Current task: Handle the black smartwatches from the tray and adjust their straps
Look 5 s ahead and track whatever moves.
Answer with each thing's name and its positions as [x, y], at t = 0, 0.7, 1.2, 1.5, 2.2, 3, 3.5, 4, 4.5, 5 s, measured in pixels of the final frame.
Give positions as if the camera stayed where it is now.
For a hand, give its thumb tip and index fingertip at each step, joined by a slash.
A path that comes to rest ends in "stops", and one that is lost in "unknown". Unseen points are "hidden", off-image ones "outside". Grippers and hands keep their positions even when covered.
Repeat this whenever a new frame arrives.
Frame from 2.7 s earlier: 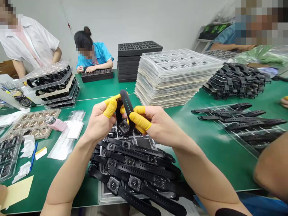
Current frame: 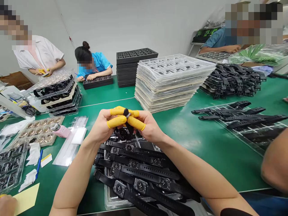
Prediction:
black smartwatch: [126, 130] [130, 132] [138, 135] [139, 136] [134, 120] [134, 123] [132, 119] [130, 122] [134, 123] [143, 136]
left hand: [130, 118]/[131, 117] [134, 121]/[131, 117] [143, 130]/[138, 127] [143, 133]/[139, 129] [129, 113]/[126, 109] [135, 126]/[125, 110] [132, 122]/[125, 107] [128, 118]/[125, 105] [133, 125]/[128, 112] [146, 142]/[147, 127]
right hand: [124, 122]/[124, 125] [134, 116]/[136, 114] [139, 101]/[141, 100] [140, 100]/[142, 100] [126, 119]/[125, 106] [139, 110]/[138, 121] [131, 119]/[143, 118] [129, 117]/[139, 121] [128, 121]/[137, 122] [143, 143]/[144, 132]

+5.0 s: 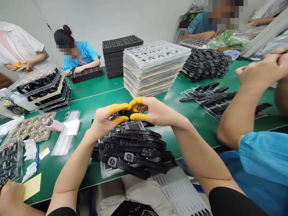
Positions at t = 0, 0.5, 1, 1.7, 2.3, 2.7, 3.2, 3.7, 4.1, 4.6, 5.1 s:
black smartwatch: [126, 116] [135, 125] stops
black smartwatch: [118, 130] [118, 130] [120, 134] [103, 112] [103, 109] [109, 112] [112, 110] [111, 110] [112, 114] [121, 116] [123, 112]
left hand: [129, 120]/[129, 108] [112, 129]/[114, 129] [107, 134]/[111, 135] [99, 86]/[104, 86] [97, 90]/[101, 89] [104, 93]/[108, 94] [105, 97]/[108, 95] [109, 97]/[111, 98] [113, 104]/[115, 107] [126, 116]/[122, 111] [122, 104]/[122, 109]
right hand: [126, 120]/[127, 113] [130, 121]/[133, 122] [137, 134]/[136, 130] [106, 108]/[111, 115] [105, 101]/[114, 109] [107, 103]/[120, 109] [106, 105]/[115, 110] [106, 101]/[114, 106] [109, 101]/[113, 101] [116, 86]/[119, 88] [124, 79]/[123, 82]

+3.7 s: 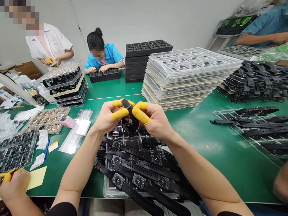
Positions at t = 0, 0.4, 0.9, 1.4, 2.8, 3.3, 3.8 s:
black smartwatch: [130, 125] [131, 129] [141, 134] [145, 129] [134, 115] [133, 118] [137, 128]
left hand: [131, 110]/[131, 108] [135, 119]/[134, 119] [147, 136]/[140, 126] [144, 119]/[141, 123] [133, 120]/[125, 109] [130, 119]/[128, 105] [139, 137]/[139, 126]
right hand: [128, 115]/[133, 119] [131, 115]/[133, 112] [143, 98]/[142, 98] [155, 91]/[150, 92] [133, 115]/[147, 119] [128, 113]/[140, 119] [128, 131]/[137, 125]

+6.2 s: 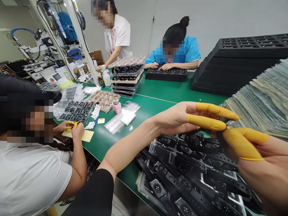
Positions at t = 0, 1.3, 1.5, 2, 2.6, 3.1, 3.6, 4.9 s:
black smartwatch: [212, 139] [258, 162] [260, 161] [246, 156] [238, 138] outside outside [179, 211]
left hand: [228, 123]/[231, 117] [285, 163]/[250, 149] outside/[252, 151] [280, 157]/[242, 148] [284, 144]/[238, 115] outside outside outside/[180, 190]
right hand: [216, 135]/[211, 137] outside outside outside [234, 142]/[239, 119] outside outside outside

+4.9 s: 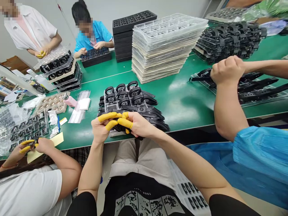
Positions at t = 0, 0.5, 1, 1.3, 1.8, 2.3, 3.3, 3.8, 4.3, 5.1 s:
black smartwatch: [120, 124] [113, 101] [112, 104] stops
black smartwatch: [141, 110] [141, 110] [141, 110] [139, 111] [148, 151] [142, 162] [138, 163] [136, 170] [129, 173] [135, 148]
left hand: [117, 123]/[115, 115] [111, 106]/[113, 100] [115, 105]/[118, 102] [127, 108]/[130, 108] [131, 136]/[127, 132] [132, 149]/[134, 147] [137, 157]/[137, 152] [131, 163]/[133, 154] [124, 168]/[126, 155] [132, 146]/[133, 141]
right hand: [113, 122]/[123, 124] [122, 97]/[121, 96] [148, 109]/[149, 111] [151, 109]/[150, 111] [165, 170]/[157, 170] [141, 159]/[152, 168] [136, 160]/[143, 166] [131, 165]/[135, 165] [123, 164]/[128, 163] [129, 127]/[130, 127]

